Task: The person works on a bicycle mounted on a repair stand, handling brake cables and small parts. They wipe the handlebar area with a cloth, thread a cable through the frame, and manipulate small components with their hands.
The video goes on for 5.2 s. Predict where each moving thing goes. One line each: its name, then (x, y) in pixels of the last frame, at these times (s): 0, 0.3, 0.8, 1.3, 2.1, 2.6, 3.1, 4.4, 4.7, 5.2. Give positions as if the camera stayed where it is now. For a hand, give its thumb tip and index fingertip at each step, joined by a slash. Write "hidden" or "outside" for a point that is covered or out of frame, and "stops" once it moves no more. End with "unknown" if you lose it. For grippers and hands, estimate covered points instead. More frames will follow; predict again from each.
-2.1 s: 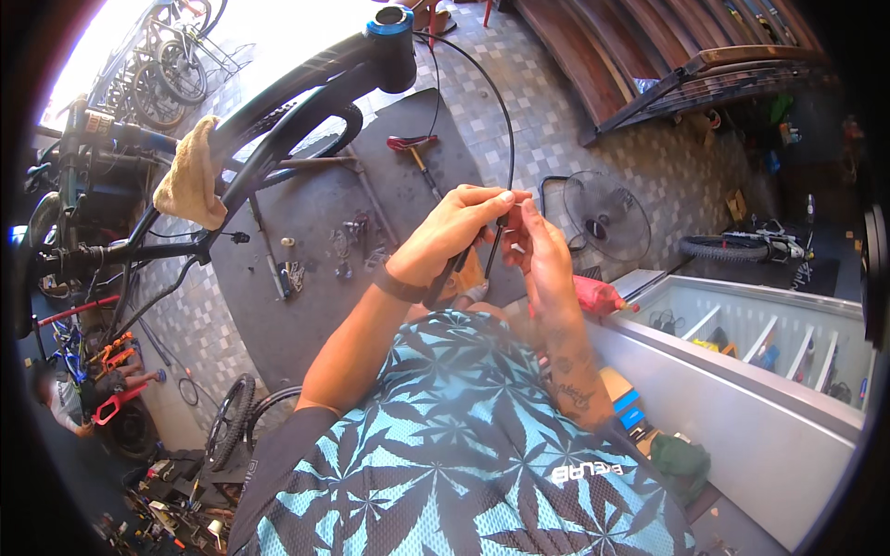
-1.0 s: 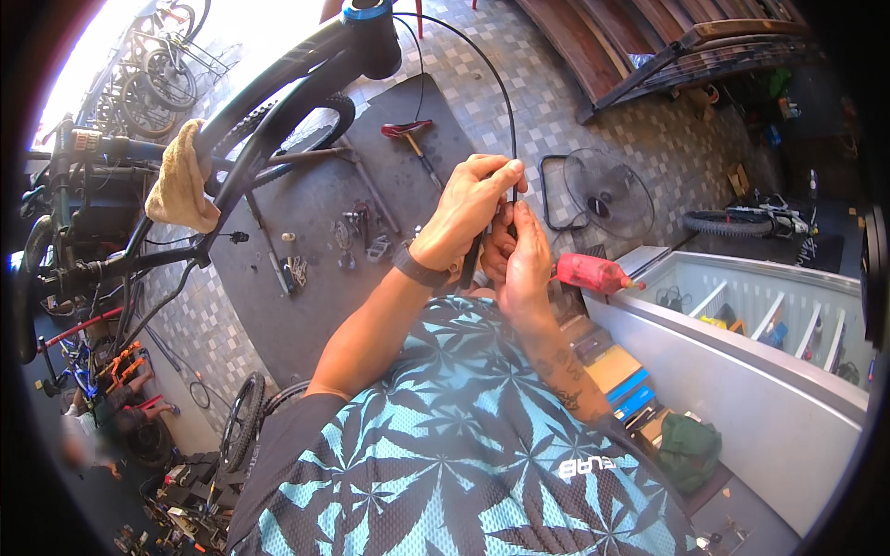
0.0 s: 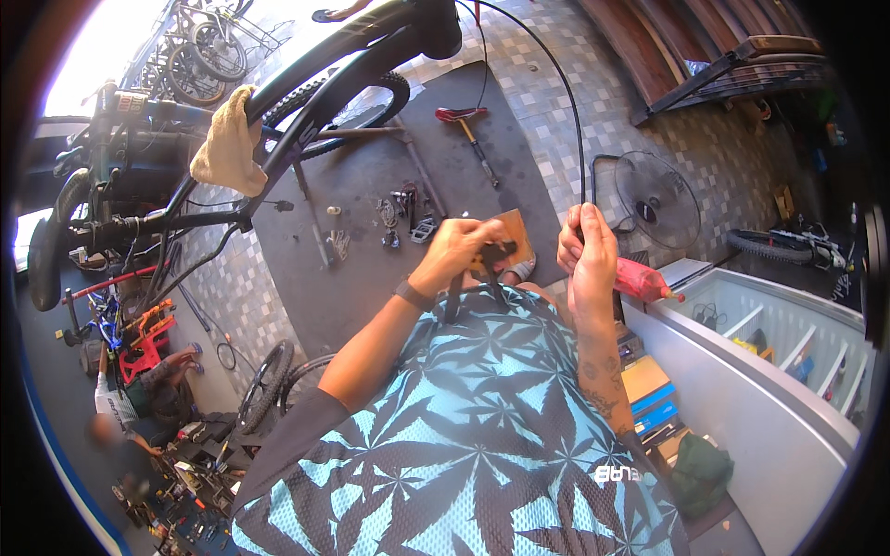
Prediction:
beige cloth rag: (228, 147) (228, 147) (228, 147) (228, 147) (477, 171) (568, 150) (555, 152) (470, 217) (406, 321) (454, 288)
black-handled cable cutters: (484, 272) (454, 246) (506, 239) stops
black brake hose: (569, 95) (584, 118) (580, 151) (562, 95) (552, 78) (532, 37) (562, 51) (532, 67) stops
left hand: (498, 223)/(493, 238) (444, 218)/(444, 223) (498, 231)/(492, 224) (336, 176)/(320, 183) (447, 124)/(466, 133) (561, 111)/(576, 129) (578, 85)/(584, 105) (485, 179)/(488, 200) (434, 317)/(429, 328) (499, 291)/(496, 300)
right hand: (590, 204)/(573, 224) (594, 191)/(577, 213) (582, 174)/(566, 191) (578, 191)/(565, 212) (564, 190)/(552, 212) (573, 205)/(550, 222) (589, 244)/(579, 259) (486, 379)/(473, 374) (460, 397)/(453, 388) (436, 435)/(438, 428)

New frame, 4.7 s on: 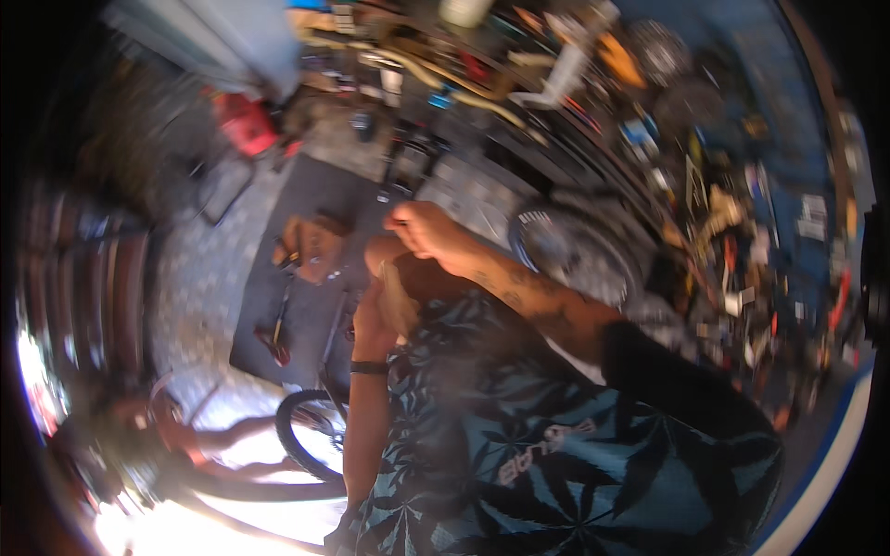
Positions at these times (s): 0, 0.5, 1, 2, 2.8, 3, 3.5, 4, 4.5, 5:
beige cloth rag: (398, 299) (342, 280) (450, 332) (341, 300) (377, 534) (342, 528) (352, 524) (355, 522) (354, 524) (345, 529)
black brake hose: (155, 402) (155, 402) (155, 402) (155, 402) (155, 402) (155, 402) (155, 402) (155, 402) (155, 496) (145, 518)
small metal hose fitting: hidden (469, 193) (437, 226) hidden (366, 421) hidden hidden hidden hidden hidden
left hand: (372, 280)/(389, 273) (298, 254)/(314, 243) (444, 322)/(440, 322) (338, 312)/(334, 307) outside (332, 546)/(327, 553) (349, 555)/(355, 543) (362, 555)/(371, 545) stops
right hand: (397, 212)/(392, 228) (475, 188)/(467, 191) (430, 231)/(425, 228) (386, 308)/(387, 311) (334, 447)/(335, 440) (305, 461)/(307, 452) (143, 435)/(160, 426) (169, 478)/(176, 478) (179, 501)/(181, 497) (185, 520)/(187, 520)

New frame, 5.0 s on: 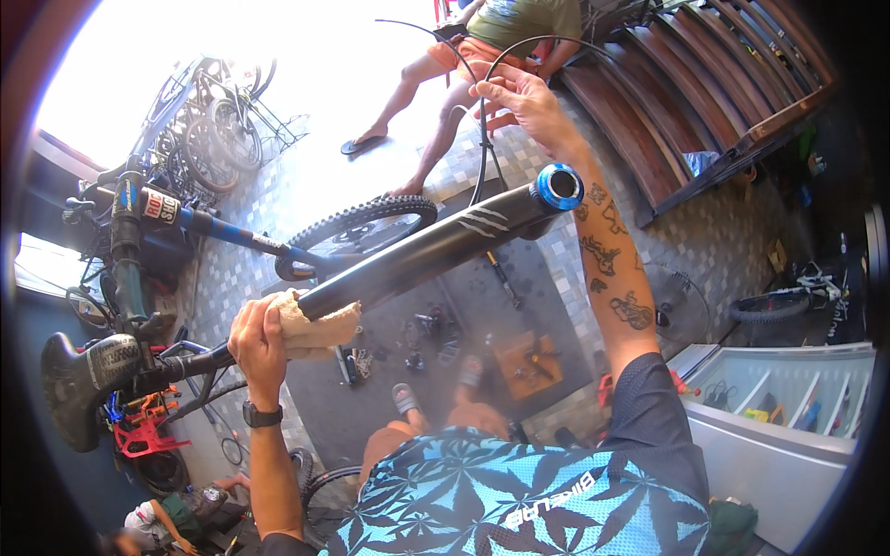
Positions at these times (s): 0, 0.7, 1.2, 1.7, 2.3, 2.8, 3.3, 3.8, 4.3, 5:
beige cloth rag: (317, 325) (313, 319) (276, 329) stops
black brake hose: (549, 39) (593, 82) (638, 121) (650, 124) (638, 115) (638, 120) (607, 172) (533, 169) (488, 161) (496, 179)
left hand: (272, 307)/(276, 299) (272, 305)/(273, 292) (497, 151)/(486, 159) (512, 151)/(497, 175) (511, 151)/(498, 168) (507, 148)/(497, 171) (518, 153)/(506, 174) (423, 394)/(439, 382) (304, 406)/(311, 399) (295, 426)/(302, 421)
right hand: (483, 84)/(472, 71) (515, 122)/(517, 104) (517, 138)/(527, 118) (523, 141)/(529, 116) (523, 140)/(520, 121) (523, 139)/(520, 119) (550, 140)/(532, 143) (602, 164)/(583, 158) (574, 50)/(562, 57) (572, 93)/(563, 103)

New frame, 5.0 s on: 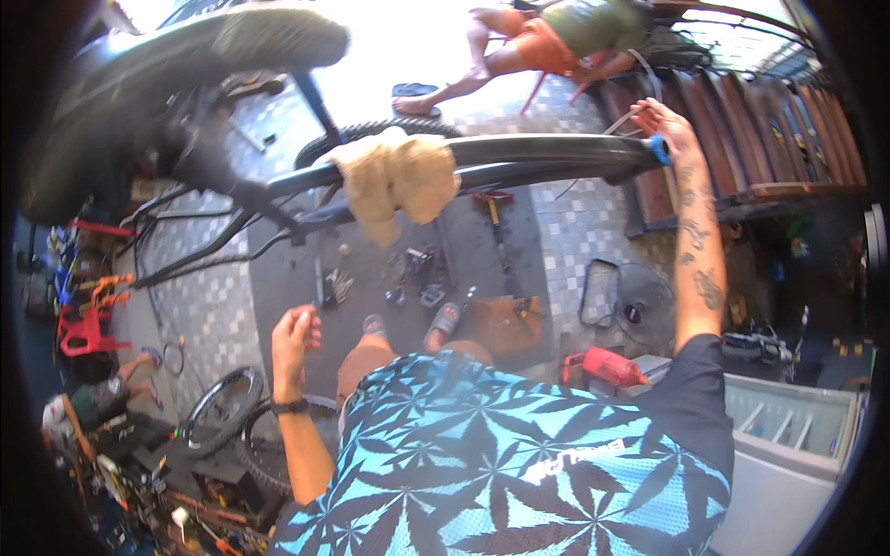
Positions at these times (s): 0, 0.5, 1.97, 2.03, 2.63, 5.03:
black brake hose: (619, 125) (634, 130) (611, 170) (635, 255) (610, 216) (276, 175)
left hand: (304, 314)/(311, 311) (211, 215)/(224, 212) (224, 216)/(222, 248) (225, 217)/(220, 248) (228, 227)/(208, 242) (247, 215)/(227, 233)
right hand: (650, 100)/(640, 104) (656, 105)/(647, 112) (646, 167)/(651, 187) (645, 169)/(653, 177) (625, 182)/(617, 176) (654, 206)/(645, 202)

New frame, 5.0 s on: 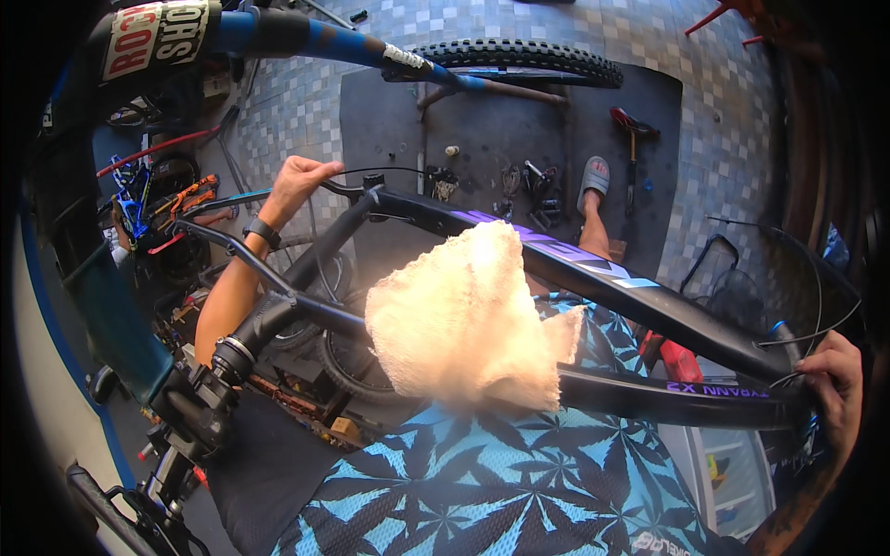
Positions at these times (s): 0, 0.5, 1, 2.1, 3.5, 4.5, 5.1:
black brake hose: (375, 170) (328, 160) (379, 177) (807, 362) (761, 388) hidden (463, 73)
left hand: (337, 162)/(313, 189) (324, 170)/(301, 209) (345, 195)/(324, 222) (332, 225)/(306, 246) (331, 226)/(298, 237) (332, 103)/(324, 127) (417, 45)/(424, 63)
right hand: (810, 380)/(808, 373) (830, 371)/(833, 365) (845, 371)/(845, 361) (851, 345)/(851, 334) (769, 392)/(768, 382) unknown

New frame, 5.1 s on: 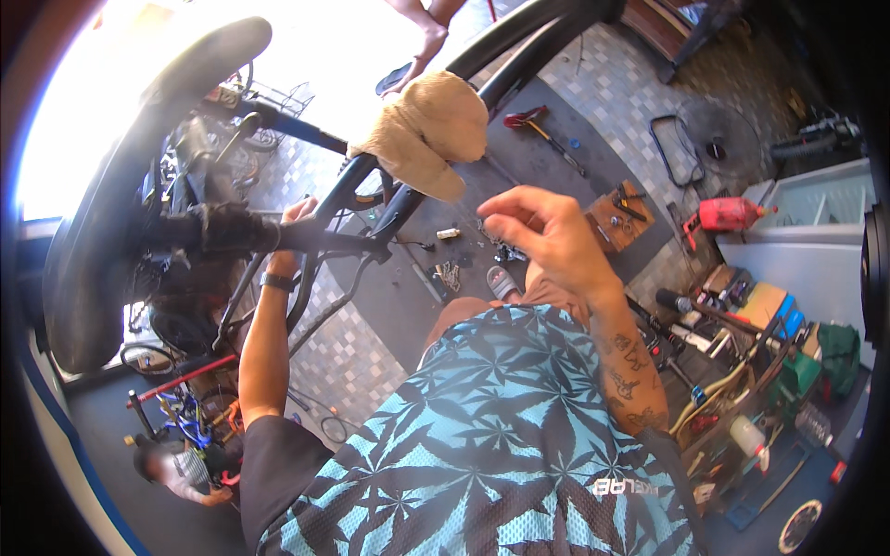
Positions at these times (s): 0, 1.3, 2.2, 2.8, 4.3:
black brake hose: (348, 199) (311, 206) (313, 206) (315, 206) (267, 216)
left hand: (308, 203)/(323, 210) (304, 212)/(308, 206) (319, 204)/(334, 201) (303, 206)/(313, 210) (253, 231)/(262, 216)
right hand: (482, 228)/(479, 214) (308, 236)/(317, 223) (301, 219)/(310, 211) (301, 210)/(310, 205) (271, 210)/(276, 202)

